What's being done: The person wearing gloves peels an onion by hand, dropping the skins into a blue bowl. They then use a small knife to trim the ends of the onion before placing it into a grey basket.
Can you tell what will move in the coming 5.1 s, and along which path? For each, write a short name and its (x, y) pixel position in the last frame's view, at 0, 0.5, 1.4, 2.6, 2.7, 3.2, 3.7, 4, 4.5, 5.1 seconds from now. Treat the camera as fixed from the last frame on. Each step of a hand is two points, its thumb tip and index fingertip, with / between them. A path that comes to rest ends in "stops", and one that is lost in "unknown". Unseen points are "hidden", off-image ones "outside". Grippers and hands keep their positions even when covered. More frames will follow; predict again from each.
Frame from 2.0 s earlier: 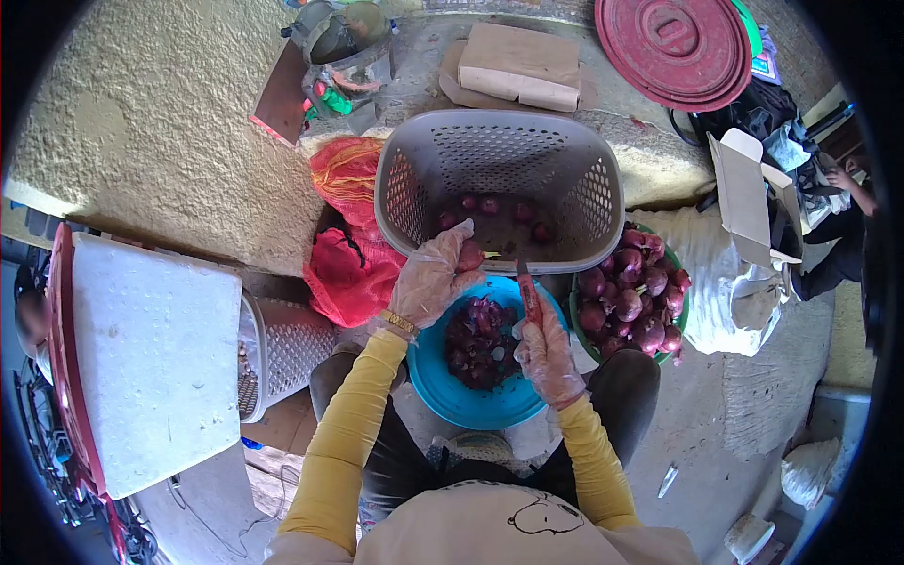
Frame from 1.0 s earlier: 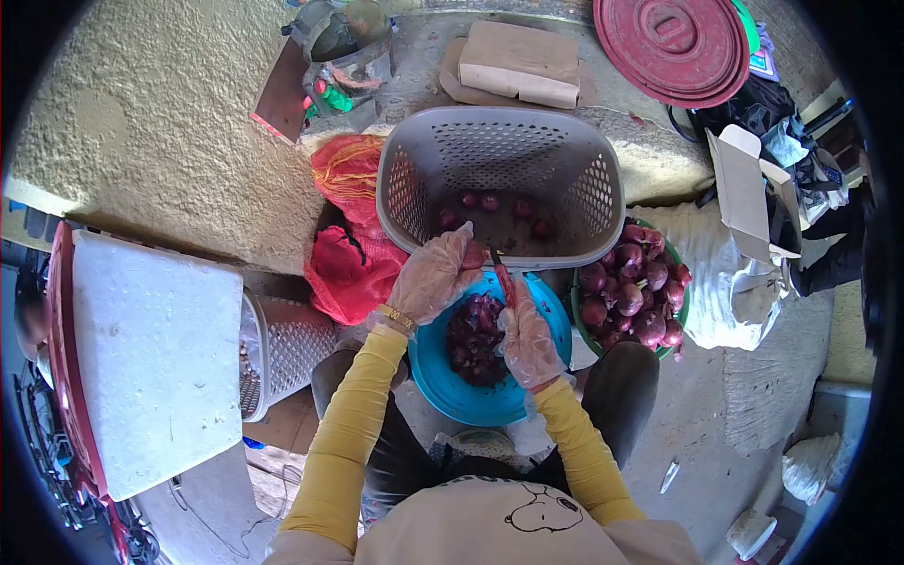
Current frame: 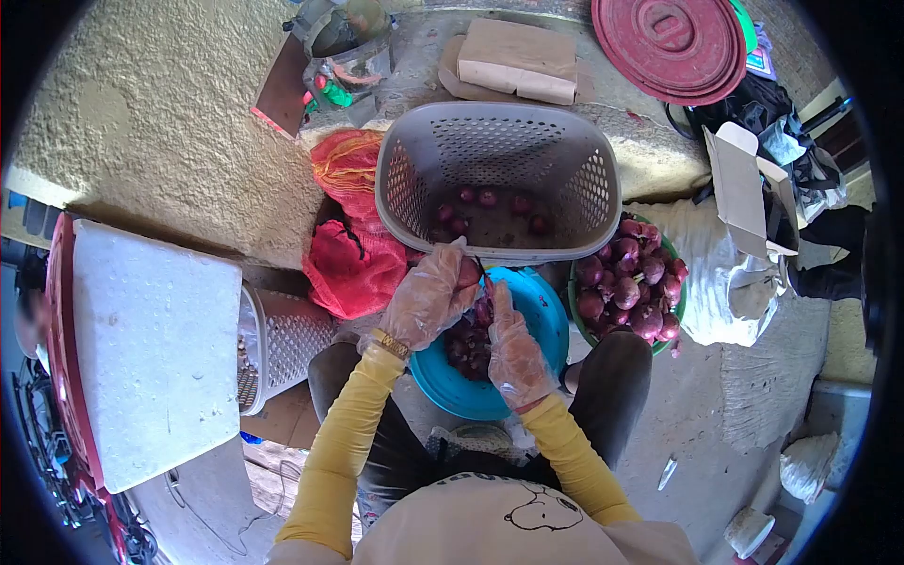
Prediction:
red onion: (465, 271) (473, 289) (440, 212) stops
red-handled utility knife: (489, 290) (497, 309) (519, 199) (508, 215) (509, 213) (506, 203) (502, 202) (501, 204) stops
left hand: (472, 289)/(465, 246) (480, 304)/(474, 264) (421, 189)/(442, 196) (421, 183)/(437, 187) stops
right hand: (499, 341)/(506, 282) (502, 355)/(513, 305) (522, 206)/(499, 226) (519, 215)/(495, 206) (519, 213)/(496, 203) (522, 206)/(493, 205) (516, 211)/(497, 231) (516, 212)/(498, 234) (510, 218)/(501, 235) (511, 214)/(491, 234)

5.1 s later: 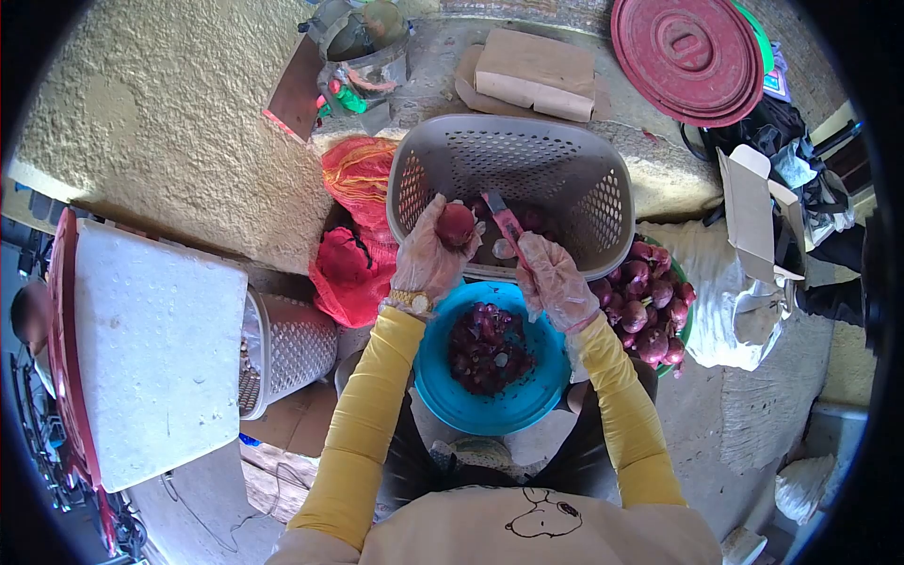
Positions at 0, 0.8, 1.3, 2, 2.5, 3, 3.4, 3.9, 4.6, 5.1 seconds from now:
right hand: (526, 240)/(505, 257) (524, 241)/(500, 259) (525, 241)/(503, 265) (523, 245)/(509, 271) (524, 244)/(510, 274) (523, 246)/(511, 273) (525, 245)/(505, 269) (524, 245)/(509, 271) (523, 257)/(501, 246) (522, 257)/(502, 260)

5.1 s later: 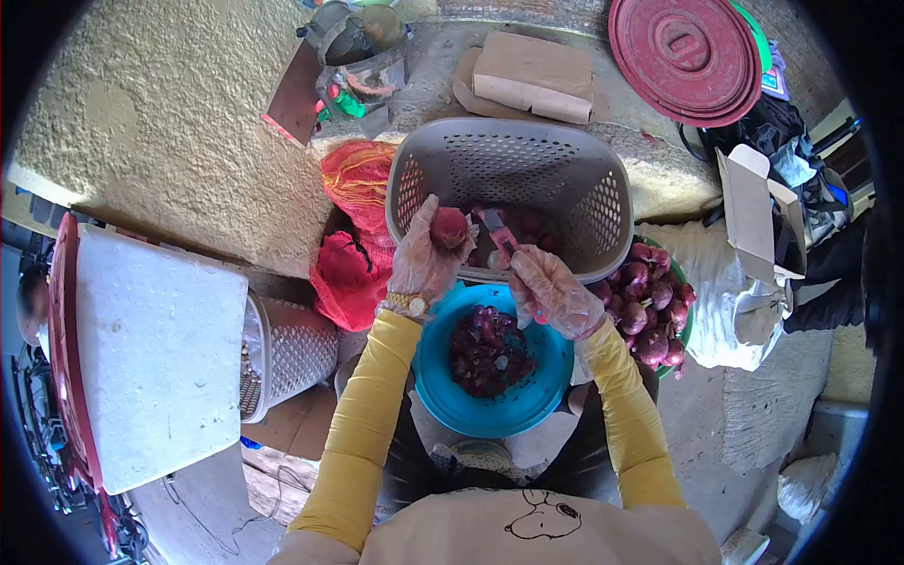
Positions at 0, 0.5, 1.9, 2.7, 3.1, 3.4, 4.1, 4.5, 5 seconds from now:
red-handled utility knife: (511, 253) (522, 309) (518, 322) (518, 322) (520, 322) (520, 323) (521, 324) (524, 326) (583, 219)
right hand: (519, 260)/(500, 263) (532, 313)/(537, 313) (529, 317)/(541, 326) (529, 322)/(539, 327) (533, 322)/(541, 328) (531, 319)/(535, 324) (529, 319)/(533, 323) (542, 322)/(548, 324) (589, 222)/(572, 244)

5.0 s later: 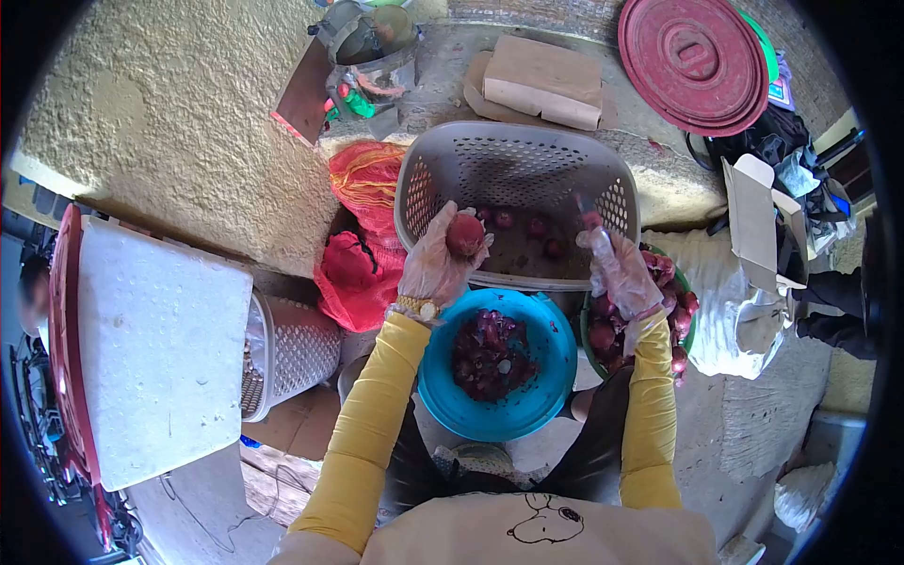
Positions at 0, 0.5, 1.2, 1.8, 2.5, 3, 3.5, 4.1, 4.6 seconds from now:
red-handled utility knife: (593, 226) (638, 224) (649, 227) (665, 230) (641, 236) (659, 226) (603, 233) (546, 279) (505, 332)
right hand: (599, 229)/(581, 250) (656, 202)/(623, 214) (667, 201)/(639, 210) (686, 207)/(662, 207) (661, 206)/(631, 208) (679, 206)/(656, 203) (620, 209)/(594, 208) (554, 261)/(530, 267) (504, 334)/(512, 345)

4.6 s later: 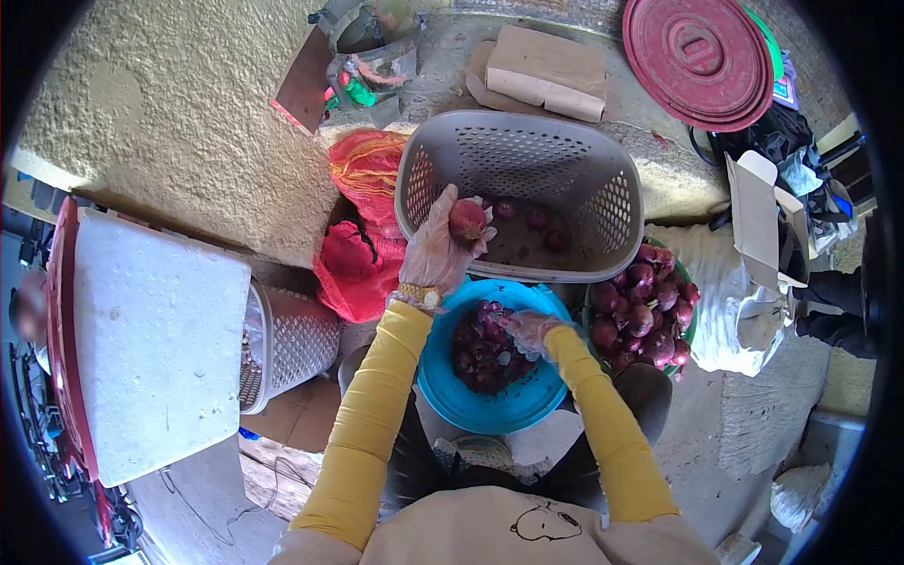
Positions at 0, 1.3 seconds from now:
red-handled utility knife: (506, 323) (484, 293)
right hand: (505, 325)/(512, 337) (487, 312)/(492, 287)

